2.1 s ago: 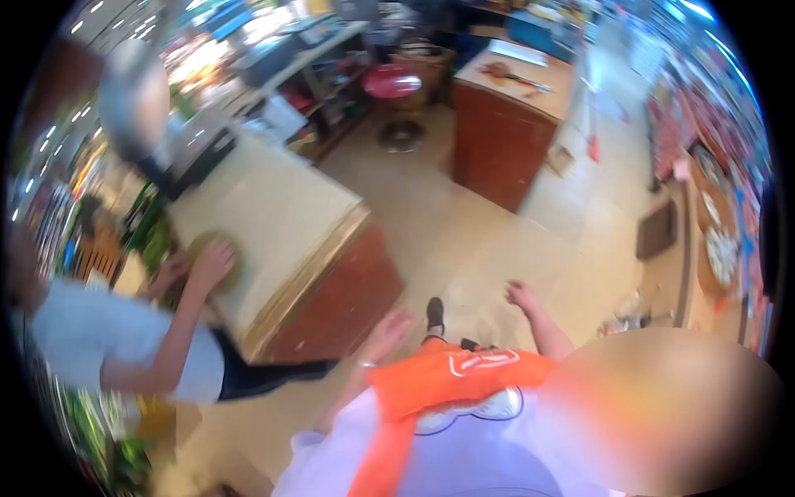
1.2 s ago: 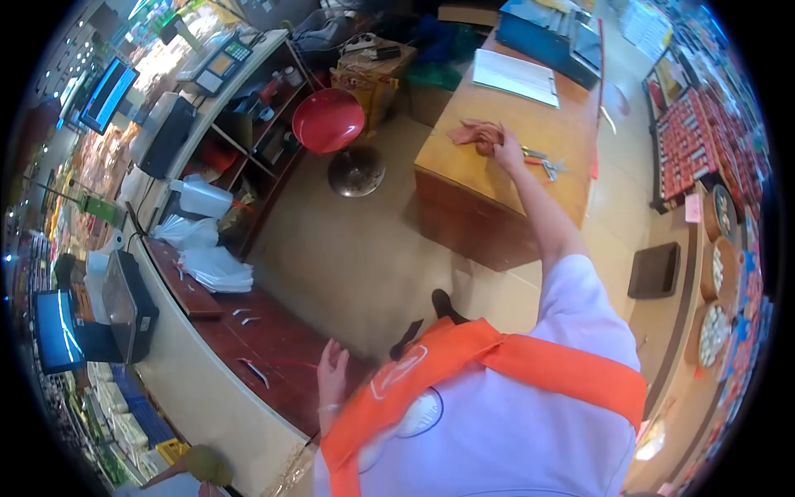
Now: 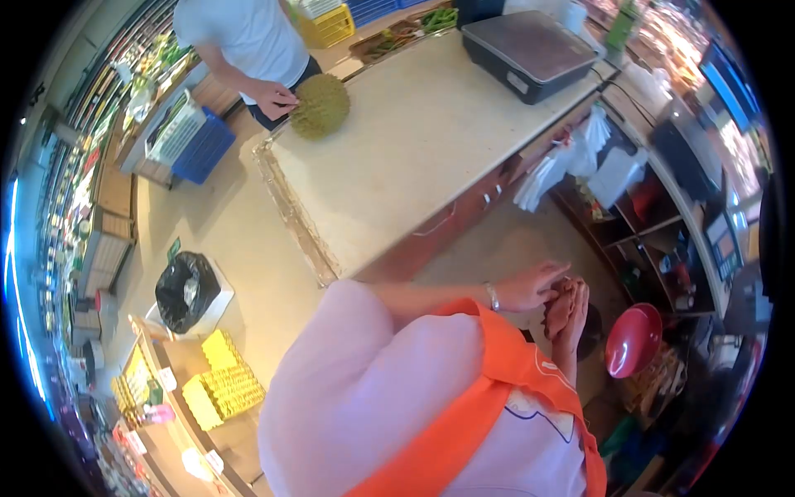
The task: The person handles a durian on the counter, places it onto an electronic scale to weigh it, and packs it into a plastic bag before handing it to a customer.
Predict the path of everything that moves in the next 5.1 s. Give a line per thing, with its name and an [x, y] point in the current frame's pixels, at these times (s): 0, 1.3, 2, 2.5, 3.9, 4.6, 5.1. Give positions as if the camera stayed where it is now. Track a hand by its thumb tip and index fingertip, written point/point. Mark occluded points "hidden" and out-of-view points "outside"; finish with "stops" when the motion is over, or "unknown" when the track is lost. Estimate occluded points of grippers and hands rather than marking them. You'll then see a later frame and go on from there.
green spiky durian: [319, 106] [319, 106] [320, 110] [331, 117] [378, 99] [371, 109] [324, 154]
reddish-pink cloth: [560, 311] [438, 79] [302, 75] [313, 59] [459, 54] [492, 63] [466, 84]
left hand: [550, 295]/[566, 270] [342, 177]/[333, 170] [288, 205]/[284, 201] [291, 151]/[288, 146] [359, 96]/[360, 87] [362, 109]/[361, 100] [293, 166]/[292, 163]
right hand: [563, 294]/[569, 280] [461, 84]/[453, 81] [311, 72]/[307, 70] [366, 96]/[354, 89] [477, 90]/[472, 86] [499, 115]/[492, 110] [483, 113]/[477, 110]

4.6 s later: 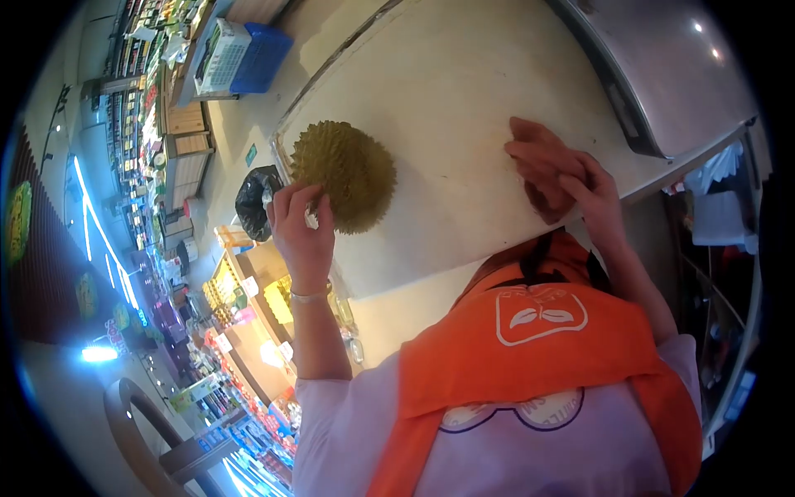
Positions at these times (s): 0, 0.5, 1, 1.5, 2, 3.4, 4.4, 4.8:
green spiky durian: [345, 174] [315, 200] [316, 213] [302, 215] [332, 220] [331, 228] stops
reddish-pink cloth: [543, 169] [522, 166] [492, 160] [482, 153] [491, 151] [439, 176] stops
left hand: [322, 199]/[318, 188] [283, 233]/[282, 226] [297, 256]/[300, 249] [309, 268]/[303, 257] [313, 265]/[307, 259] [335, 252]/[315, 244] [344, 254]/[322, 248] [347, 255]/[325, 250]
right hand: [564, 179]/[560, 156] [537, 168]/[534, 146] [503, 155]/[500, 132] [483, 140]/[465, 114] [491, 138]/[473, 115] [342, 241]/[331, 233] [346, 237]/[336, 231] [344, 231]/[332, 227]

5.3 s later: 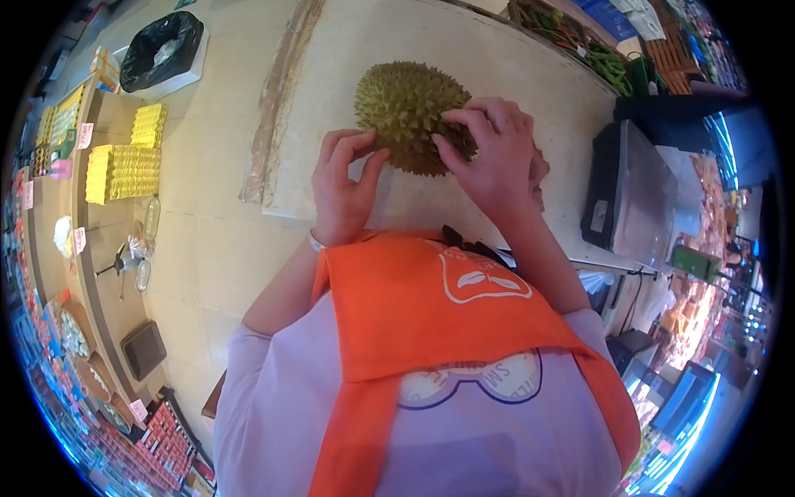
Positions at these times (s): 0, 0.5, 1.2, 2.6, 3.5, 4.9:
green spiky durian: [410, 117] [409, 115] [407, 117] [420, 117] [424, 115] [423, 34]
left hand: [379, 153]/[373, 135] [380, 150]/[374, 136] [365, 141]/[361, 122] [377, 141]/[385, 79] [374, 118]/[368, 72] [351, 34]/[357, 47]
right hand: [446, 139]/[452, 121] [442, 135]/[446, 123] [444, 136]/[448, 125] [473, 171]/[482, 149] [497, 150]/[485, 138] [479, 45]/[480, 27]

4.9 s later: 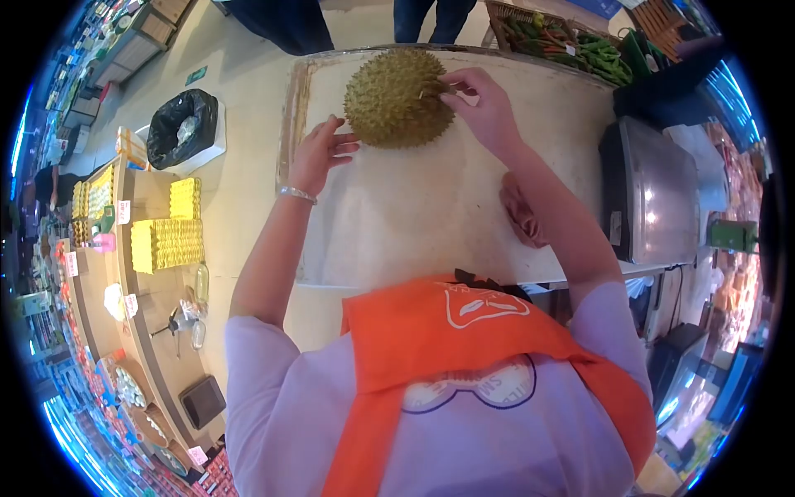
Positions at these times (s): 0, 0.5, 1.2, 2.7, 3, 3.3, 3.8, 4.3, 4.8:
green spiky durian: [397, 98] [385, 97] [381, 97] [370, 109] [366, 109] [368, 103] [366, 103] [374, 94] [374, 87]
left hand: [333, 117]/[345, 123] [352, 157]/[338, 144] [373, 144]/[361, 133] [375, 140]/[358, 131] [377, 138]/[364, 125] stops
right hand: [447, 97]/[443, 79] [422, 101]/[417, 89] [418, 111]/[411, 98] [395, 125]/[388, 117] stops

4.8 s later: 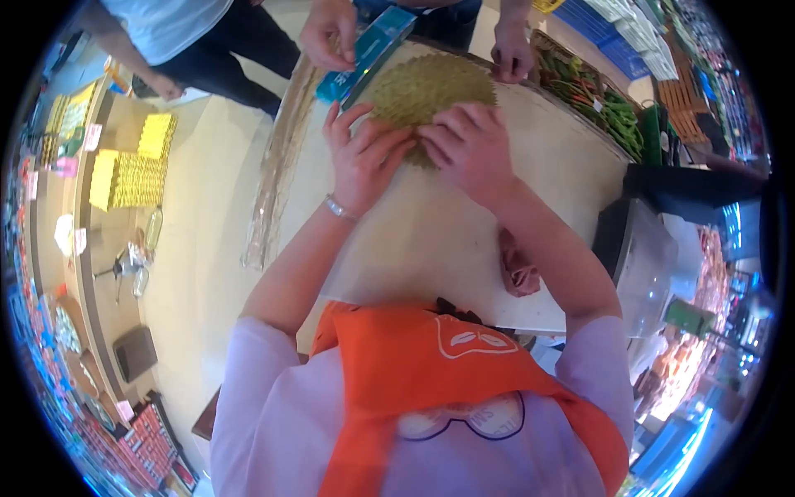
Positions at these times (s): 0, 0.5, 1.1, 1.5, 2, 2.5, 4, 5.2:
green spiky durian: [429, 96] [419, 97] [447, 114] [452, 106] [460, 107] hidden hidden hidden
left hand: [404, 143]/[404, 134] [402, 146]/[404, 136] [405, 139]/[407, 131] [414, 127]/[420, 115] [393, 222]/[399, 208] [372, 233]/[376, 218] [418, 253]/[417, 245] [429, 267]/[420, 263]
right hand: [431, 146]/[430, 135] [428, 147]/[427, 136] [491, 164]/[500, 155] [491, 148]/[499, 139] [479, 156]/[482, 143] [530, 201]/[540, 196] [524, 263]/[531, 249] [515, 266]/[522, 260]

